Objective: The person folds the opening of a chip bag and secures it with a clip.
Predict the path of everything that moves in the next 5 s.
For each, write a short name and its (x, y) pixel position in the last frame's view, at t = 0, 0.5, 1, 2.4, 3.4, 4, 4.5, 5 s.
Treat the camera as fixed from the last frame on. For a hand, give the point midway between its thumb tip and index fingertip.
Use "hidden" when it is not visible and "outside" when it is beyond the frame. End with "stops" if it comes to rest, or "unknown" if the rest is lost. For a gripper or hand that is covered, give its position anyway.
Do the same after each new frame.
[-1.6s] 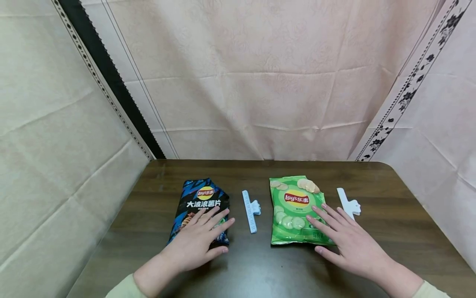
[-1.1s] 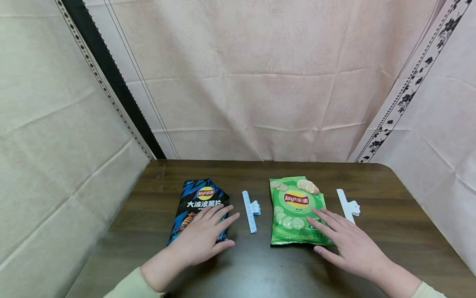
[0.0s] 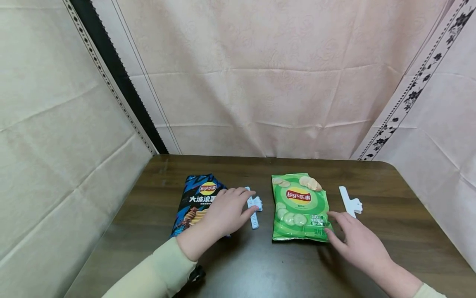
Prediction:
left hand: (255, 201) (256, 188) (257, 177) (272, 172) (277, 173) (278, 173) (279, 170) (285, 167)
right hand: (324, 222) (329, 225) (327, 227) (325, 234) (325, 236) (325, 236) (327, 239) (327, 240)

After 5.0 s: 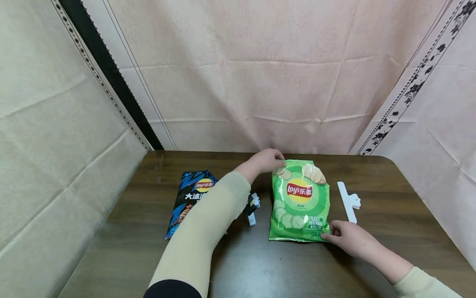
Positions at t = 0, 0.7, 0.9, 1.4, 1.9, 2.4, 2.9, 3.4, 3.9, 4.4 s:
left hand: (283, 163) (287, 161) (288, 161) (291, 159) (292, 159) (299, 161) (309, 161) (312, 160) stops
right hand: (325, 238) (323, 237) (322, 236) (321, 233) (318, 226) (317, 225) (317, 226) (317, 227) (320, 229) (326, 220)

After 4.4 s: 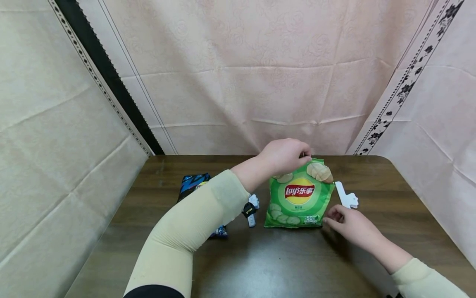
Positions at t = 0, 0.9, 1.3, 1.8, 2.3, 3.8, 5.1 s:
right hand: (324, 219) (327, 196) (327, 196) (327, 196) (327, 196) (326, 197) (325, 191)

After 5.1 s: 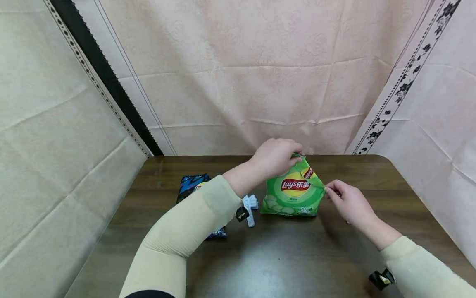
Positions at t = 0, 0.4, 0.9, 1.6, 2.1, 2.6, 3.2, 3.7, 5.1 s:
white bag clip: (339, 188) (339, 188) (339, 188) (339, 188) (339, 188) (339, 188) (345, 201) stops
right hand: (323, 191) (323, 190) (323, 190) (337, 189) (342, 192) (351, 195) (354, 199) (354, 198) (349, 198)

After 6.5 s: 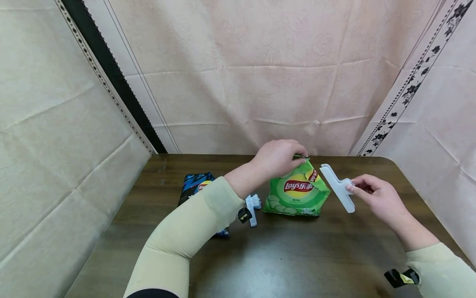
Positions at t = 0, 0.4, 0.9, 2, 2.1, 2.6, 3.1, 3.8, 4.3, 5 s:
white bag clip: (338, 187) (335, 187) (331, 186) (321, 181) stops
right hand: (347, 187) (342, 187) (338, 186) (328, 180) (327, 180) (327, 179) stops

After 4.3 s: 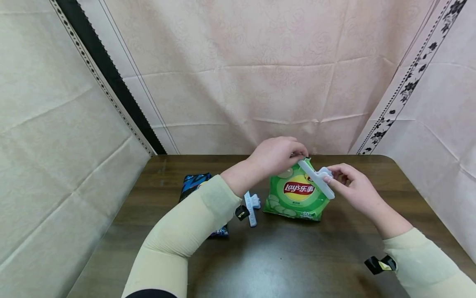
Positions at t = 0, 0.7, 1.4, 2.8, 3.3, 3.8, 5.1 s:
green Lay's chip bag: (297, 190) (298, 190) (298, 190) (299, 189) (297, 188) (294, 191) (297, 207)
white bag clip: (318, 178) (318, 177) (318, 178) (318, 177) (315, 173) (309, 170) (303, 184)
left hand: (303, 160) (295, 158) (294, 157) (294, 155) (291, 152) (283, 151) (276, 173)
right hand: (324, 175) (323, 174) (326, 178) (318, 220) (317, 221) (320, 224) (331, 233)

